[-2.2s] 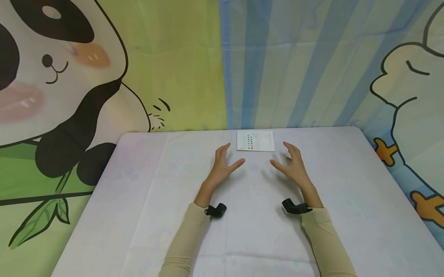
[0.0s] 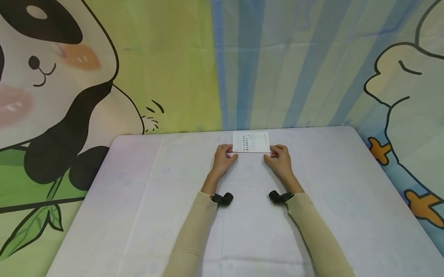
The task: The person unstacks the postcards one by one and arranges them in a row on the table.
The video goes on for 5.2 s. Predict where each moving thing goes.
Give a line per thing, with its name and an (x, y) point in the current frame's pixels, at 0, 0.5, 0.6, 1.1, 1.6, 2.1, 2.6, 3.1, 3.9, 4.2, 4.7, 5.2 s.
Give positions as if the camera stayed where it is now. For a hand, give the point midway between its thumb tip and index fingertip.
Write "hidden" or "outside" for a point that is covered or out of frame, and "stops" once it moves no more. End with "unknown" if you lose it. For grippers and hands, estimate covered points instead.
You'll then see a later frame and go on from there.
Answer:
white postcard with small black text: (251, 142) (251, 142) (252, 142) (252, 142) (251, 143) (250, 143) (252, 145) (256, 148) (268, 156) (274, 158) (284, 160) (293, 162)
left hand: (233, 151) (233, 151) (234, 151) (232, 150) (232, 150) (232, 149) (234, 151) (238, 154) (248, 162) (253, 165) (261, 167) (271, 170)
right hand: (267, 152) (268, 149) (270, 149) (270, 148) (266, 150) (266, 152) (268, 154) (274, 157) (287, 164) (293, 167) (303, 170) (313, 172)

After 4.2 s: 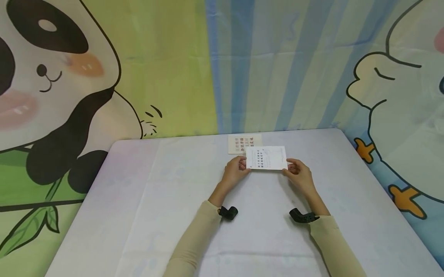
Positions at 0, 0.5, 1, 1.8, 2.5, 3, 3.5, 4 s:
white postcard with small black text: (266, 158) (275, 160) (285, 161) (298, 161) (307, 160) stops
left hand: (247, 165) (255, 167) (264, 169) (278, 168) (287, 166) stops
right hand: (284, 166) (294, 169) (303, 170) (318, 171) (327, 169) stops

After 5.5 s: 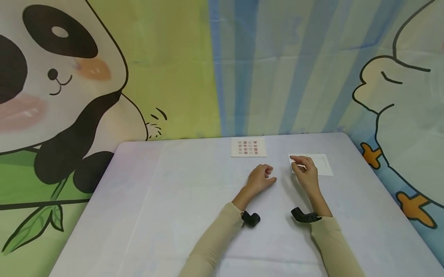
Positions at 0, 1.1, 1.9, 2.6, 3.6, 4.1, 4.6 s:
left hand: (273, 175) (247, 165) (231, 157) stops
right hand: (292, 161) (267, 162) (267, 159) (266, 158) (268, 156) (267, 156) (266, 159)

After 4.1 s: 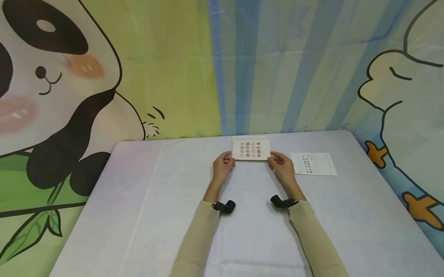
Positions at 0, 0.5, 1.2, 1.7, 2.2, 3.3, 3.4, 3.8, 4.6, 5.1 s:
cream postcard with dense red characters: (251, 149) (251, 151) (255, 156) (261, 159) (269, 163) (273, 164) stops
left hand: (231, 155) (233, 158) (237, 164) (241, 168) (248, 171) (253, 172) (253, 172) (253, 173) (250, 170) (242, 166)
right hand: (269, 156) (268, 159) (273, 165) (279, 168) (287, 172) (292, 173) (292, 173) (292, 173) (289, 170) (282, 165)

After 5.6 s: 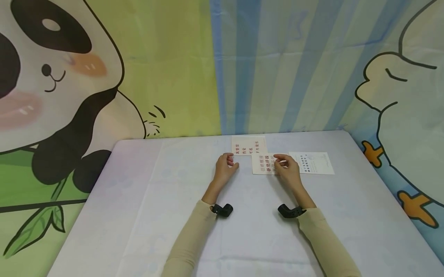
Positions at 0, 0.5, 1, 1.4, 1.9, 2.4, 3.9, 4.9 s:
left hand: (234, 160) (232, 157) (231, 154) (232, 153) (232, 154) (233, 153) (231, 150) (229, 149)
right hand: (274, 160) (271, 157) (267, 152) (267, 152) (265, 152) (267, 150) stops

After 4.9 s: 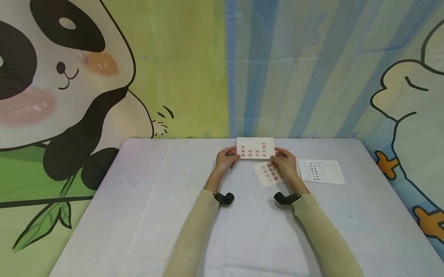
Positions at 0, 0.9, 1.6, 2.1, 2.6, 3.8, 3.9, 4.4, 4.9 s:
cream postcard with sparse red characters: (255, 148) (253, 152) (252, 156) (250, 159) (247, 161) (230, 171) stops
left hand: (237, 152) (236, 154) (234, 160) (231, 164) (227, 166) (211, 176) stops
right hand: (272, 153) (270, 159) (269, 163) (267, 166) (263, 168) (248, 178) stops

